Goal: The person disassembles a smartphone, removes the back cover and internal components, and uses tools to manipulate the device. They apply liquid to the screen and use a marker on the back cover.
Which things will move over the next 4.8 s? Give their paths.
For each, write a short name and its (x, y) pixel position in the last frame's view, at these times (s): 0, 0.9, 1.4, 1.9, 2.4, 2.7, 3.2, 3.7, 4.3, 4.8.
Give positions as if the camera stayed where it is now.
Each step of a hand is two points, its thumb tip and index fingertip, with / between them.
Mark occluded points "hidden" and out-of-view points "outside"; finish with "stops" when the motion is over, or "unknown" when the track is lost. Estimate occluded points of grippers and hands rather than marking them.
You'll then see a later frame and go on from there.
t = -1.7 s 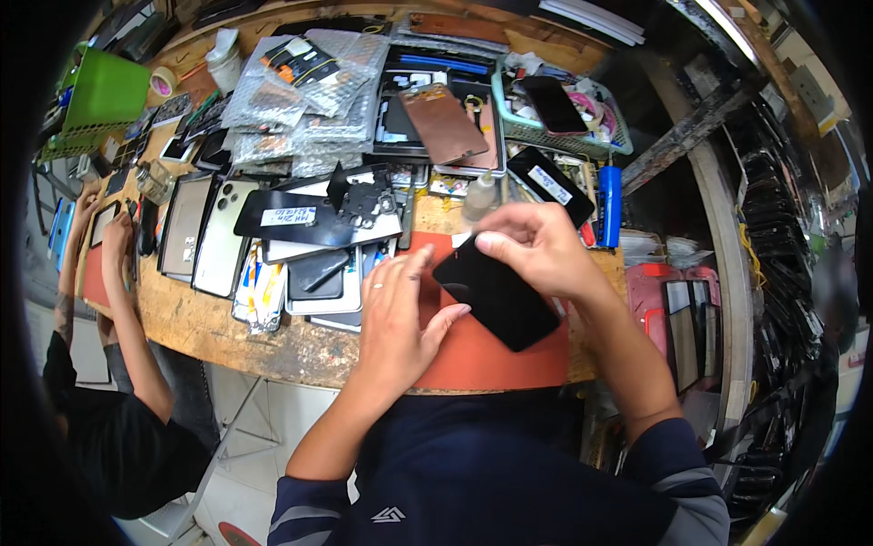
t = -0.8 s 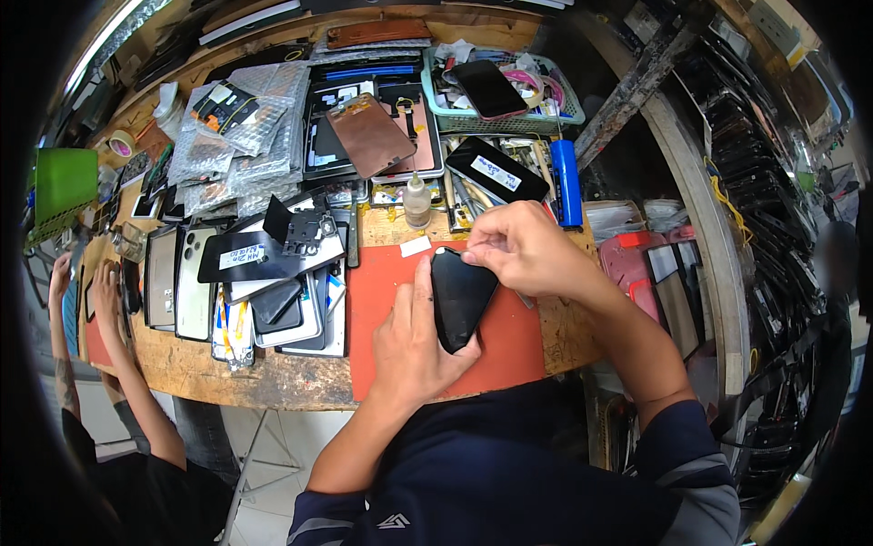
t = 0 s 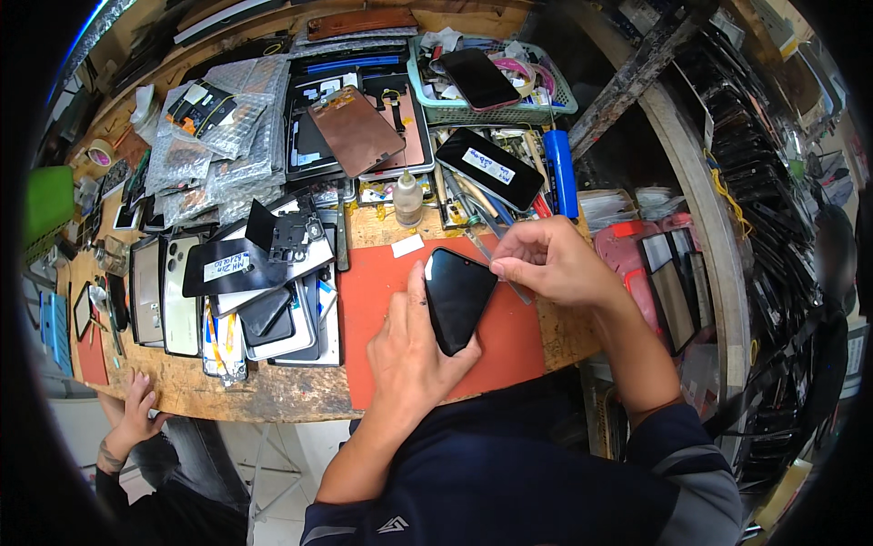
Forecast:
small clear dropper bottle: (408, 201) (408, 201) (408, 201) (408, 201) (408, 201) (408, 201) (414, 192) (574, 290) (566, 289) (566, 288)
clear plastic pry sheet: (491, 263) (463, 255) (485, 267) (457, 256) (475, 262) (475, 260) (476, 256) stops
right hand: (490, 270)/(492, 270) (458, 256)/(462, 262) (483, 274)/(490, 279) (451, 258)/(458, 264) (473, 267)/(480, 270) (484, 237)/(480, 239) (411, 215)/(407, 175) (565, 306)/(568, 276) (557, 301)/(560, 281) (558, 302)/(565, 281)

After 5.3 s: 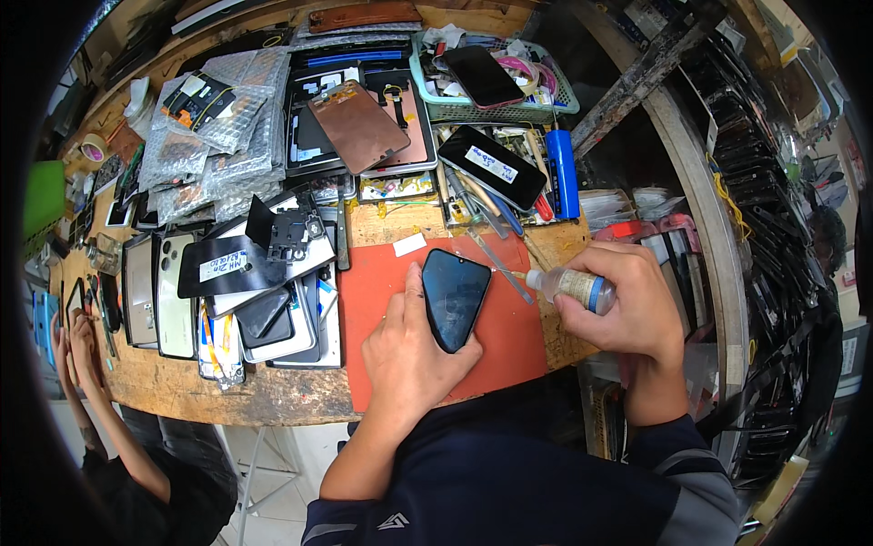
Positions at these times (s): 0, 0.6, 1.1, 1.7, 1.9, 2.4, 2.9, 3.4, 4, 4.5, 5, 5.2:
black smartphone: (453, 296) (454, 296) (454, 297) (454, 297) (454, 297) (452, 296) (455, 295) (458, 302) (462, 308) (462, 329) stops
small clear dropper bottle: (572, 288) (571, 288) (572, 288) (572, 288) (572, 287) (549, 193) (407, 200) stops
clear plastic pry sheet: (492, 250) (492, 250) (492, 250) (492, 250) (492, 250) (492, 250) (492, 250) (493, 250) (452, 264) (553, 305) (528, 305) (516, 304)

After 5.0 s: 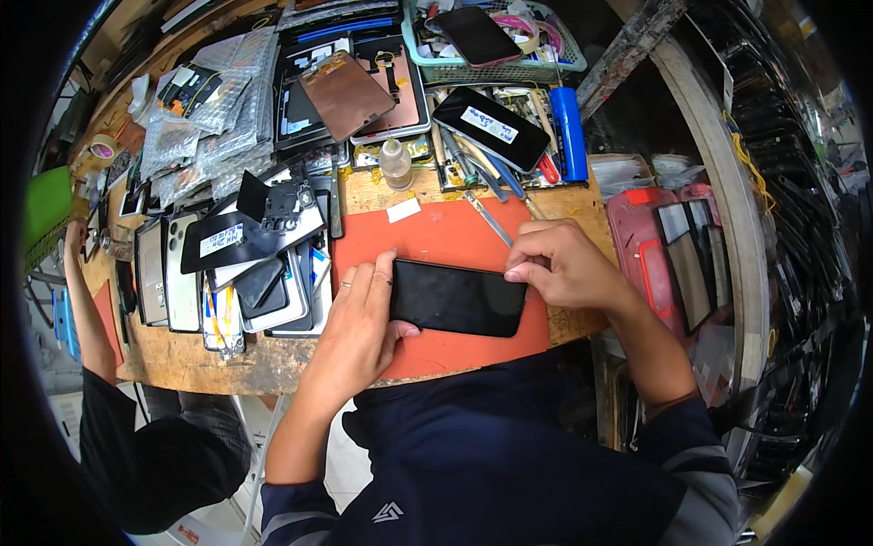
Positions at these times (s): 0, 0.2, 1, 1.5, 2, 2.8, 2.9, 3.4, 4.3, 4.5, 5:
black smartphone: (456, 298) (456, 297) (461, 304) (459, 304) (453, 304) (453, 308) (454, 308) (456, 306) (469, 280) (455, 268) (406, 246)
clear plastic pry sheet: (507, 272) (497, 270) (491, 283) (495, 282) (436, 277) (457, 282) (463, 283) (530, 296) (515, 258) (505, 265) (465, 220)
left hand: (410, 326)/(390, 249) (409, 326)/(390, 248) (409, 325)/(392, 251) (410, 329)/(395, 250) (410, 330)/(396, 252) (414, 331)/(394, 261) (412, 331)/(393, 262) (411, 330)/(393, 257) (457, 310)/(461, 235) (446, 298)/(442, 221) (440, 263)/(376, 211)
right hand: (512, 275)/(514, 273) (501, 271)/(504, 270) (512, 290)/(519, 285) (508, 287)/(513, 286) (448, 274)/(460, 274) (470, 287)/(476, 282) (476, 289)/(482, 285) (525, 302)/(530, 306) (503, 269)/(504, 268) (493, 274)/(496, 274) (445, 226)/(445, 220)

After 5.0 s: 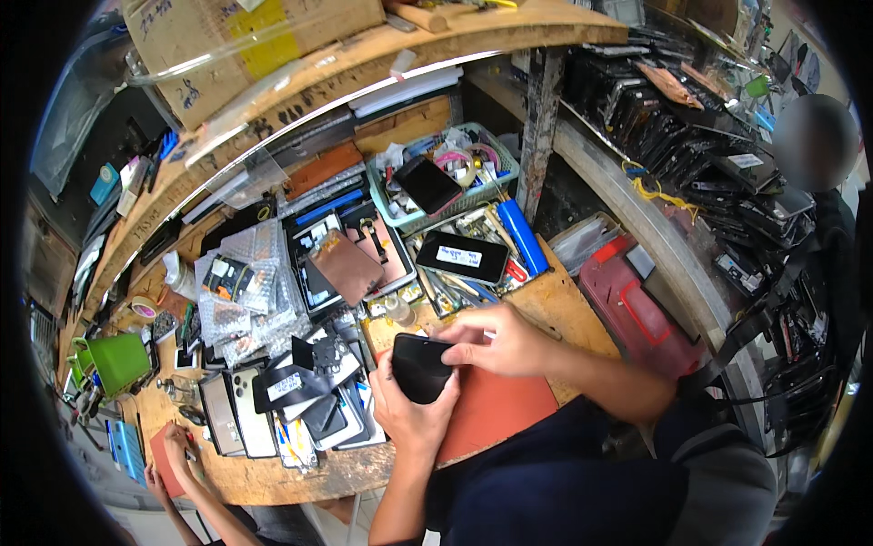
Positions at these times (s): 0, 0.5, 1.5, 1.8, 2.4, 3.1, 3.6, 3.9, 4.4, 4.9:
black smartphone: (420, 367) (436, 366) (439, 360) (435, 357) (436, 354) (449, 399) stops
small clear dropper bottle: (398, 310) (398, 310) (398, 310) (398, 310) (398, 310) (398, 310) (398, 310) (398, 310) (398, 310) (375, 311)
clear plastic pry sheet: (450, 341) (468, 347) (472, 347) (469, 344) (472, 340) (502, 374) stops
dark translucent film strip: hidden hidden hidden hidden hidden hidden (278, 255) (360, 304) (534, 295) (559, 308)
crumpled white cloth: hidden hidden (414, 166) (417, 170) (413, 182) (407, 173) (401, 194) (409, 181) (419, 161) (419, 161)
left hand: (453, 371)/(393, 348) (464, 375)/(406, 350) (466, 376)/(407, 343) (462, 374)/(401, 344) (465, 368)/(405, 338) (444, 359)/(411, 328) (231, 273)/(242, 275) (328, 292)/(331, 290) (459, 388)/(442, 355) (393, 324)/(369, 306)
right hand: (443, 346)/(444, 341) (469, 135)/(471, 126) (397, 148)/(406, 141) (405, 142)/(407, 142) (427, 187)/(424, 174) (395, 164)/(415, 158) (377, 169)/(400, 174) (379, 204)/(376, 180) (538, 293)/(527, 281) (561, 308)/(553, 298)

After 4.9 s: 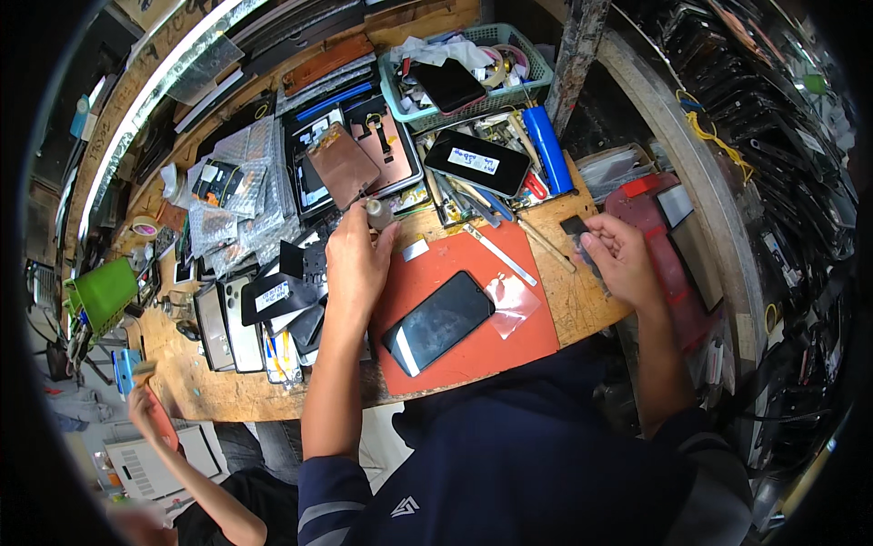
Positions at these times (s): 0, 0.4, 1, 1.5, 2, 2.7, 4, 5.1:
black smartphone: (438, 322) (461, 310) (445, 282) (459, 276) (470, 275) (450, 291) (444, 295) (437, 290)
dark translucent film strip: (580, 238) (561, 261) (480, 267) (463, 271) (520, 270) (457, 240) (474, 257) (466, 258)
left hand: (397, 229)/(372, 208) (483, 341)/(454, 274) (479, 293)/(404, 247) (499, 288)/(423, 242) (511, 291)/(411, 228) (423, 244)/(418, 254) (395, 279)/(392, 286) (396, 286)/(395, 296)
right hand: (582, 238)/(575, 225) (566, 265)/(562, 257) (508, 280)/(505, 271) (463, 253)/(463, 248) (464, 250)/(472, 247) (467, 239)/(469, 233) (480, 266)/(491, 261) (470, 266)/(483, 257)

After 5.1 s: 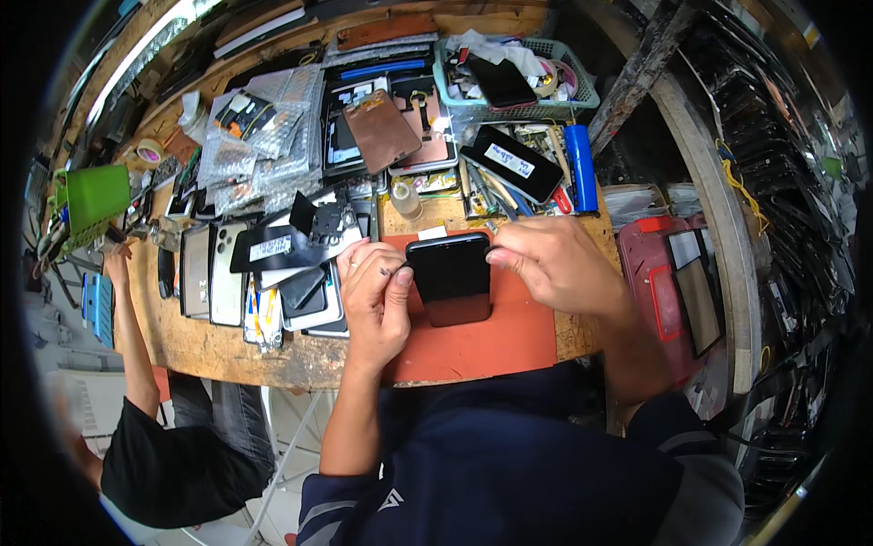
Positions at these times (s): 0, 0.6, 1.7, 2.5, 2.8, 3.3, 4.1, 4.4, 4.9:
dark translucent film strip: (488, 251) (501, 262) (492, 282) (485, 287) (497, 279) (488, 296) hidden hidden hidden
left hand: (409, 264)/(405, 275) (417, 273)/(408, 279) (408, 299)/(404, 301) (424, 317)/(421, 316) (430, 311)/(420, 319) (417, 307)/(409, 309) (416, 309)/(412, 311) (420, 316)/(416, 321) (416, 318)/(411, 320)
right hand: (492, 259)/(505, 253) (499, 269)/(516, 271) (495, 289)/(513, 290) (487, 300)/(511, 297) (492, 287)/(516, 284) (488, 303)/(504, 300) (486, 299)/(506, 298) (480, 288)/(502, 284) (477, 294)/(498, 291)

